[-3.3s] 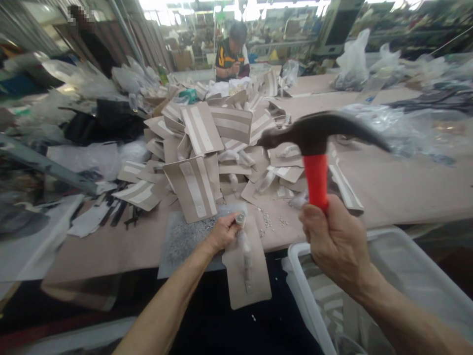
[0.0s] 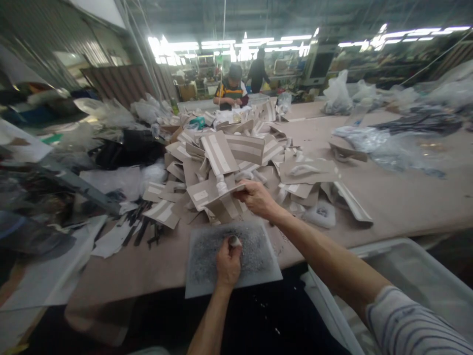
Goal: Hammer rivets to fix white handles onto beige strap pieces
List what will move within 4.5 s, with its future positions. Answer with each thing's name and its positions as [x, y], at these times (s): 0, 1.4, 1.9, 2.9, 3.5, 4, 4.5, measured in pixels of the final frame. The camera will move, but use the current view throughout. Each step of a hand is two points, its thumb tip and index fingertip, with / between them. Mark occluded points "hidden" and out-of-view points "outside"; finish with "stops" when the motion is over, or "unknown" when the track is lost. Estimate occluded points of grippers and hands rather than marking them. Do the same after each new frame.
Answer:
claw hammer with red and black handle: hidden [304, 253] [293, 236] [304, 247] [304, 247] [304, 247] [301, 250]
white-wrapped metal rivet punch: [234, 243] [251, 227] [254, 229] [253, 229] [251, 221] [251, 229] [254, 229]
beige panel with white handle: [225, 201] [267, 268] [267, 268] [268, 271] [276, 278] [272, 272] [272, 271]
left hand: [240, 244]/[239, 241] [256, 231]/[256, 228] [256, 233]/[257, 235] [259, 235]/[258, 230] [259, 225]/[255, 222] [258, 232]/[255, 229] [257, 234]/[259, 231]
right hand: [236, 194]/[233, 198] [301, 252]/[303, 249] [292, 237]/[298, 243] [274, 264]/[262, 257] [261, 253]/[262, 241] [269, 250]/[269, 237] [297, 253]/[298, 250]

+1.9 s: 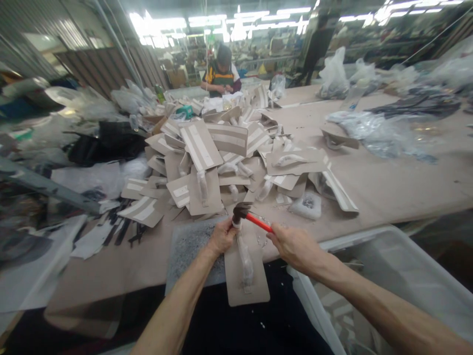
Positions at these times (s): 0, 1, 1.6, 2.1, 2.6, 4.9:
claw hammer with red and black handle: [272, 231] [286, 240] [286, 240] [286, 240] [283, 243] [286, 235]
beige panel with white handle: [246, 263] [248, 265] [256, 272] [252, 267] [252, 266] hidden
left hand: [238, 228]/[239, 229] [241, 229]/[240, 225] [239, 220]/[236, 216] [239, 227]/[238, 223] [239, 228]/[241, 226] [223, 228]/[224, 223]
right hand: [271, 233]/[277, 238] [254, 259]/[243, 252] [242, 247]/[245, 235] [249, 245]/[251, 231] [280, 246]/[280, 243] [201, 212]/[208, 196]

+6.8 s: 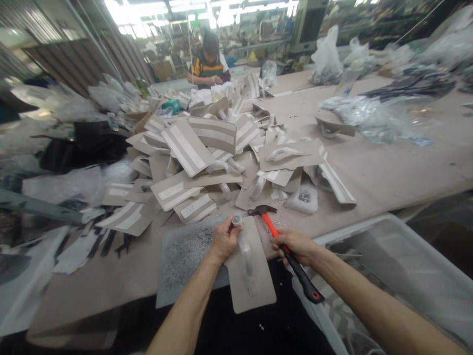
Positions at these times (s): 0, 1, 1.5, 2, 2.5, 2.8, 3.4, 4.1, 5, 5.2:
claw hammer with red and black handle: [282, 247] [281, 231] [285, 235] [285, 235] [280, 231] [281, 234] [273, 234] [279, 234] stops
white-wrapped metal rivet punch: [236, 222] [238, 224] [234, 220] [217, 214] [227, 221] [228, 221] [232, 225] [233, 226] [212, 230] [207, 231]
left hand: [239, 227]/[242, 223] [241, 229]/[243, 227] [239, 221]/[237, 217] [224, 215]/[221, 211] [232, 224]/[232, 221] [232, 224]/[233, 222] [235, 228]/[238, 228] [236, 229]/[239, 227] unknown
right hand: [275, 238]/[275, 242] [278, 233]/[282, 239] [251, 267]/[243, 263] [237, 252]/[240, 246] [271, 233]/[276, 229] [282, 238]/[285, 236] [274, 234]/[280, 240] [279, 234]/[280, 237] [130, 308]/[111, 280] [205, 206]/[210, 197]

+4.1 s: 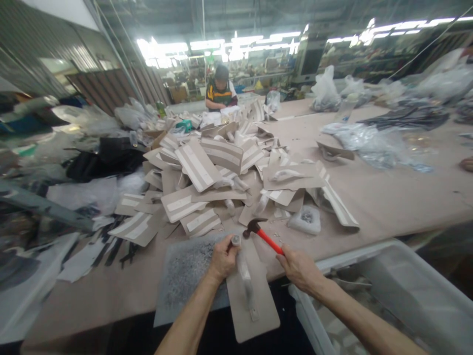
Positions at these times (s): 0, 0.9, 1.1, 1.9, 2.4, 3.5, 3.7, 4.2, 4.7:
claw hammer with red and black handle: [281, 252] [282, 253] [282, 253] [282, 253] [282, 253] [262, 215] [255, 247] [275, 248] [287, 255]
white-wrapped metal rivet punch: [236, 242] [215, 244] [210, 245] [202, 250] [219, 237] [226, 241] [226, 243] [227, 242] [195, 214]
beige panel with white handle: [222, 196] [222, 196] [222, 196] [236, 278] [239, 286] [239, 286] [239, 286] [239, 286] [229, 276]
right hand: [280, 253]/[282, 256] [139, 314]/[126, 284] [210, 220]/[215, 211] [232, 257]/[233, 252] [259, 251]/[261, 244] [260, 226]/[264, 233] [257, 243]/[261, 248] [268, 251]/[263, 242] [242, 277]/[238, 275]

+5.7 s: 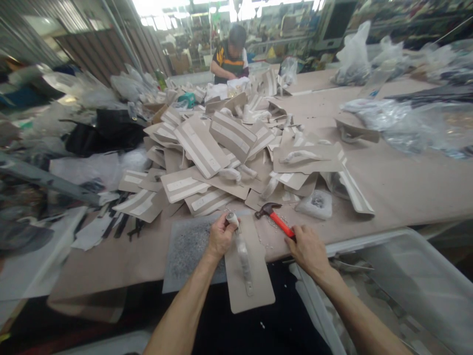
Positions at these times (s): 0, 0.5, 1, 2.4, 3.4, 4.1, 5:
claw hammer with red and black handle: [291, 235] [283, 233] [301, 204] [292, 236] [292, 236] [292, 236] [321, 191]
white-wrapped metal rivet punch: [232, 219] [234, 222] [236, 223] hidden [213, 224] [228, 220] [234, 222]
beige panel with white handle: [230, 180] [230, 180] [230, 180] [230, 180] [243, 259] stops
left hand: [238, 222]/[237, 218] [238, 227]/[241, 222] [238, 227]/[241, 224] [216, 228]/[215, 223] [220, 225]/[218, 219] [234, 222]/[234, 219] [236, 227]/[239, 222]
right hand: [288, 235]/[293, 234] [276, 231]/[278, 240] [283, 215]/[281, 221] [189, 226]/[189, 207] [239, 249]/[240, 250] [289, 238]/[292, 236] [282, 211]/[282, 217]

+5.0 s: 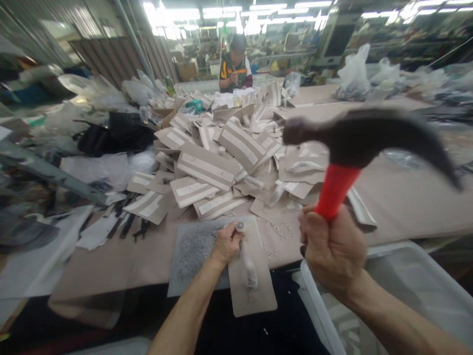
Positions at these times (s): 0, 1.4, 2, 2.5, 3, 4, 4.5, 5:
claw hammer with red and black handle: [333, 202] [294, 243] [294, 243] [294, 243] [294, 243] [294, 243] [292, 250] [306, 252]
white-wrapped metal rivet punch: [240, 229] [236, 224] [232, 221] [218, 238] [232, 236] [248, 235] [253, 238] [254, 239]
beige panel with white handle: [251, 268] [251, 268] [255, 272] [251, 296] [263, 285] stops
left hand: [242, 234]/[245, 229] [243, 226]/[240, 224] [241, 224]/[236, 218] [226, 239]/[221, 233] [240, 238]/[237, 232] [254, 239]/[254, 235] [256, 243]/[260, 240] [256, 244]/[260, 243]
right hand: [295, 220]/[293, 225] [247, 271]/[242, 268] [248, 257]/[248, 242] [245, 289]/[241, 265] [257, 271]/[257, 252] [263, 267]/[261, 248] [293, 255]/[292, 254] [301, 260]/[305, 271]

